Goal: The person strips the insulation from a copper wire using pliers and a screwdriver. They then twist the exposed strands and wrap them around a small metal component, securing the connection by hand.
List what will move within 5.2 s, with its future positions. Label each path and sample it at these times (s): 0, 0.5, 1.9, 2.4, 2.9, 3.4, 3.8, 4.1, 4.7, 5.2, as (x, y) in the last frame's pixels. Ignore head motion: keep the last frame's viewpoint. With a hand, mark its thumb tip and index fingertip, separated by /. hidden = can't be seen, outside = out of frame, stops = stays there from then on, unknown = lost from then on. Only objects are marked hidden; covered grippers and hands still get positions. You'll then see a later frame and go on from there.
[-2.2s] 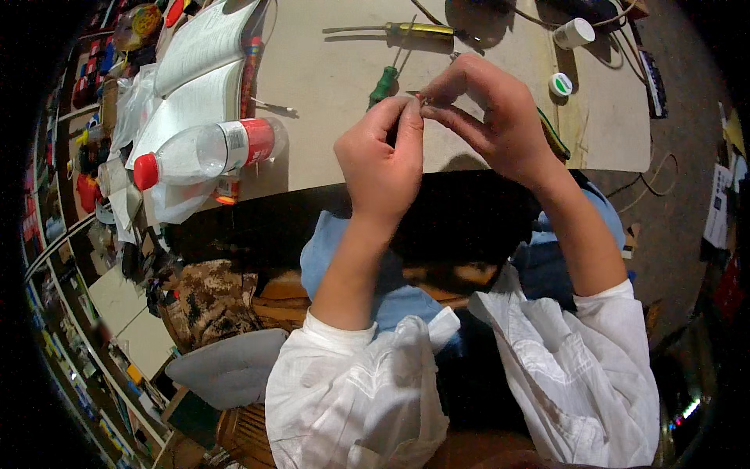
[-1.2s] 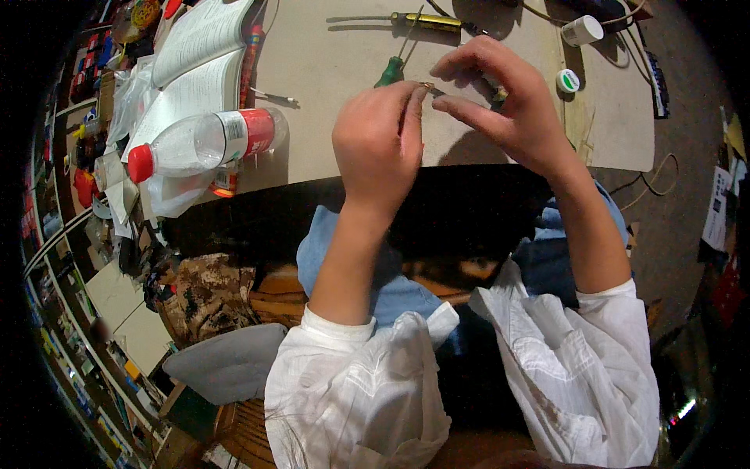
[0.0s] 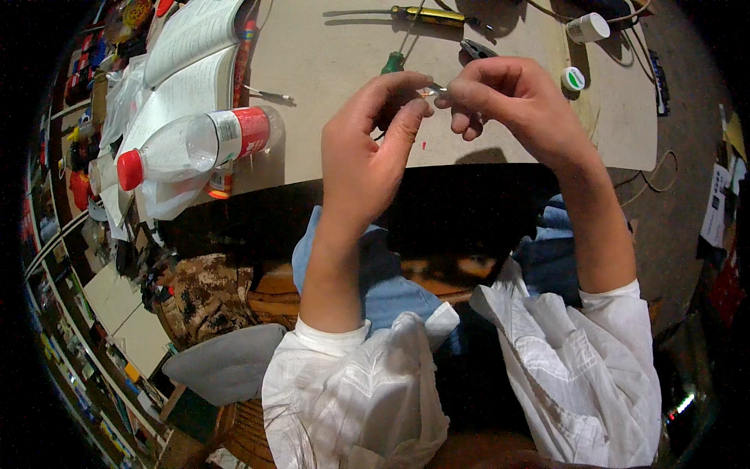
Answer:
short twisted orange copper wire: (424, 94) (427, 94) (421, 93) (404, 71) (396, 36) (419, 29) stops
pliers with green and yellow handles: (480, 53) (480, 53) (480, 53) (502, 79) (515, 86) (482, 94) (479, 93) (479, 94) (479, 95) (472, 93)
left hand: (420, 101)/(423, 83) (421, 103)/(425, 85) (419, 101)/(429, 82) (390, 79)/(398, 69) (384, 44)/(383, 37) (410, 45)/(407, 29) (411, 48)/(410, 31) (413, 54)/(417, 30) (409, 53)/(412, 34) (408, 45)/(407, 30)
right hand: (454, 88)/(443, 104) (453, 86)/(440, 104) (446, 102)/(438, 99) (505, 112)/(524, 86) (524, 116)/(536, 108) (493, 129)/(471, 138) (495, 136)/(465, 133) (499, 131)/(466, 130) (483, 129)/(465, 141) (482, 126)/(452, 128)

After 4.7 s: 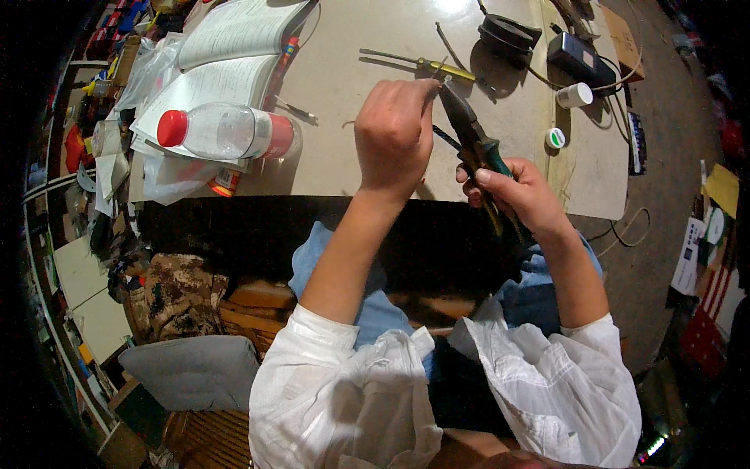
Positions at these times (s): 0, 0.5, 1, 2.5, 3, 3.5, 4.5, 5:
short twisted orange copper wire: (441, 83) (439, 82) (424, 73) (529, 109) (522, 127) (340, 74) (343, 83) (343, 83)
pliers with green and yellow handles: (477, 143) (472, 141) (486, 139) (511, 143) stops
short dark cable with blue-tipped connector: (451, 48) (451, 48) (451, 48) (451, 48) (451, 48) (471, 79) (374, 90) (372, 109)
green-handled screwdriver: (404, 116) (404, 116) (404, 116) (404, 116) (404, 116) (404, 116) (404, 116) (414, 75)
left hand: (426, 99)/(434, 84) (427, 93)/(430, 80) (416, 82)/(411, 72) (497, 146)/(510, 151) (501, 177)/(514, 172) (351, 94)/(339, 92) (393, 101)/(402, 96) (388, 120)/(399, 115)
right hand: (476, 172)/(459, 181) (476, 168)/(450, 169) (478, 176)/(482, 182) (554, 68)/(541, 67) (518, 75)/(502, 77) (485, 92)/(496, 82) (421, 123)/(421, 110) (423, 113)/(409, 87)

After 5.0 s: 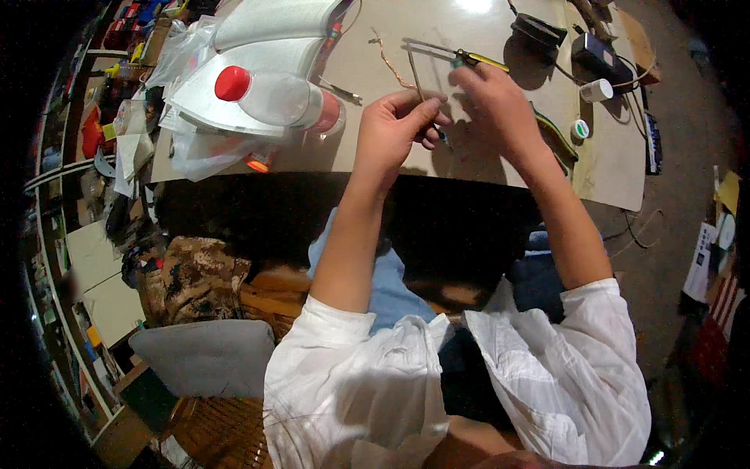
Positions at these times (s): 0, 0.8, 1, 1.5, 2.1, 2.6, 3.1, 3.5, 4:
thin dark utility blade: (487, 122) (487, 122) (487, 122) (487, 122) (487, 122) (469, 117) (442, 152) (447, 144) hidden
short dark cable with blue-tipped connector: (420, 91) (475, 104) (475, 96) (457, 125) (452, 129) (451, 129) (443, 138) (435, 133) (433, 131)
green-handled screwdriver: (458, 63) (493, 63) stops
left hand: (434, 102)/(442, 99) (478, 138)/(482, 127) (469, 132)/(473, 117) (419, 121)/(427, 111) (419, 121)/(422, 109) (413, 122)/(418, 113) (418, 129)/(420, 119) (420, 129)/(421, 122) (419, 124)/(419, 115)
right hand: (463, 100)/(452, 74) (498, 64)/(487, 67) (510, 63)/(499, 64) (493, 128)/(499, 117) (489, 122)/(489, 114) (473, 128)/(480, 119) (448, 167)/(455, 156) (452, 170)/(455, 158) (451, 173)/(451, 165)

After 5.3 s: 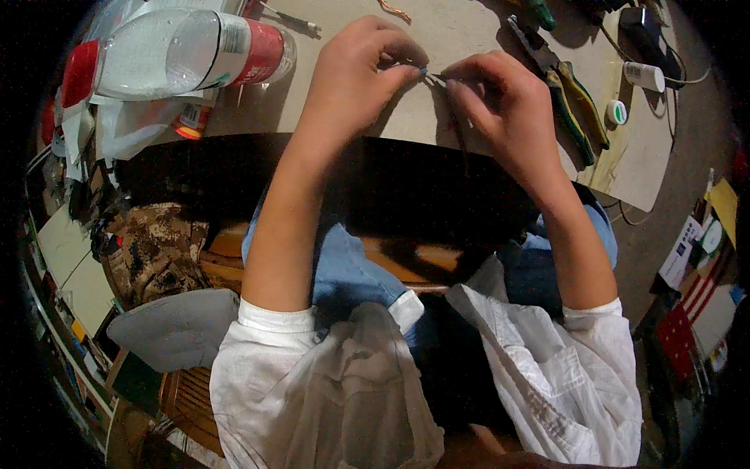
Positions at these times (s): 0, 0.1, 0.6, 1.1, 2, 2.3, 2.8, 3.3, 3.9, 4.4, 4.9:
thin dark utility blade: (438, 76) (438, 75) (433, 72) (433, 76) (428, 71) (428, 71) (472, 92) stops
short dark cable with blue-tipped connector: (449, 103) (449, 102) (432, 81) (433, 83) (434, 83) (434, 83) (464, 96) (474, 85) (466, 81) (468, 83) (476, 82)
green-handled screwdriver: (541, 13) (541, 13) (541, 13) (541, 13) (541, 13) (541, 13) outside (544, 22) (507, 97) (508, 99) (514, 107)
left hand: (411, 72)/(415, 58) (409, 70)/(414, 57) (405, 58)/(415, 41) (400, 57)/(407, 44) (400, 55)/(405, 42) (400, 54)/(405, 43) (395, 61)/(400, 47) (404, 64)/(407, 52) (401, 66)/(409, 55) stops
right hand: (452, 89)/(456, 75) (451, 86)/(455, 75) (447, 86)/(452, 72) (448, 92)/(450, 75) (447, 90)/(445, 73) (448, 90)/(446, 72) (507, 29)/(510, 6) (525, 22)/outside (519, 125)/(494, 94) (521, 131)/(485, 97) (509, 124)/(484, 96)

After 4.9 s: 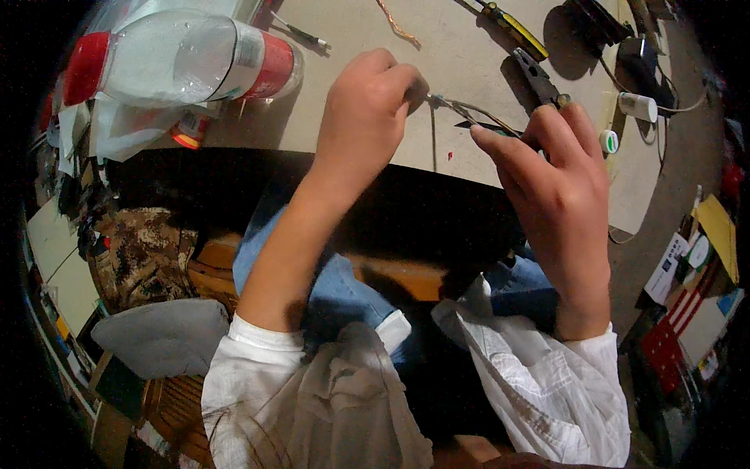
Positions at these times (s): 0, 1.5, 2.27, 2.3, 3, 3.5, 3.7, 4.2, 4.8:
short dark cable with blue-tipped connector: (478, 111) (481, 120) (474, 113) (473, 113) (479, 117) (456, 117) (447, 117) (474, 129) (477, 132)
green-handled screwdriver: (516, 143) (552, 120) (521, 142) (518, 142) (532, 98) (456, 134) (474, 156) (543, 110) (546, 114)
left hand: (403, 94)/(412, 84) (413, 107)/(416, 94) (409, 105)/(416, 96) (408, 105)/(415, 95) (406, 107)/(412, 96) (412, 106)/(424, 96) (398, 105)/(410, 92) (401, 108)/(408, 95) (407, 111)/(406, 97)
right hand: (508, 158)/(487, 131) (519, 119)/(521, 105) (505, 135)/(513, 124) (503, 136)/(511, 125) (505, 103)/(512, 86) (462, 144)/(457, 132) (471, 157)/(471, 151) (520, 130)/(515, 97) (518, 128)/(518, 103)

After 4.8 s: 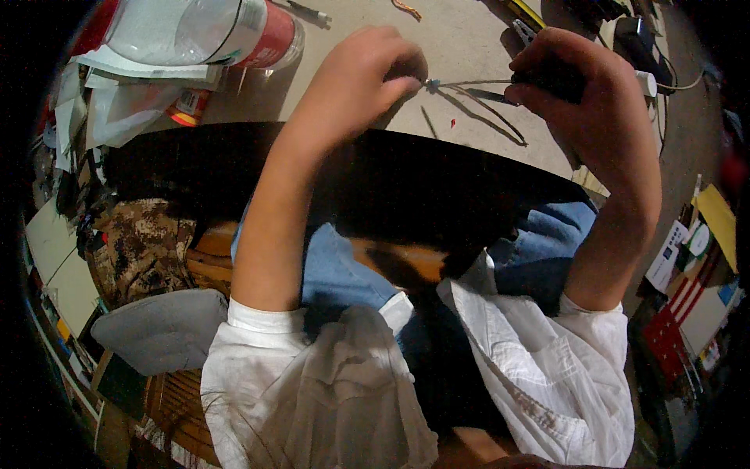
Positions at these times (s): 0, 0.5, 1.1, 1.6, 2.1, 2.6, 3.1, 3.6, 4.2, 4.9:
short dark cable with blue-tipped connector: (480, 102) (484, 104) (485, 104) (489, 110) (478, 120) (462, 121) (466, 119) (465, 91) (477, 91) (469, 113)
green-handled screwdriver: (548, 81) (538, 79) (531, 81) (528, 82) (502, 78) (517, 88) (504, 93) (529, 94) (501, 34) (466, 79)
left hand: (410, 83)/(409, 68) (415, 82)/(413, 69) (417, 83)/(414, 67) (419, 83)/(420, 69) (415, 81)/(420, 66) (404, 79)/(415, 66) (404, 82)/(424, 67) (401, 81)/(417, 67) (404, 83)/(413, 66) (409, 85)/(425, 69)
right hand: (522, 93)/(520, 68) (505, 85)/(511, 65) (500, 86)/(505, 68) (500, 85)/(504, 67) (487, 81)/(500, 64) (485, 89)/(499, 71) (484, 91)/(497, 76) (498, 94)/(506, 75) (506, 38)/(505, 19) (504, 103)/(507, 92)

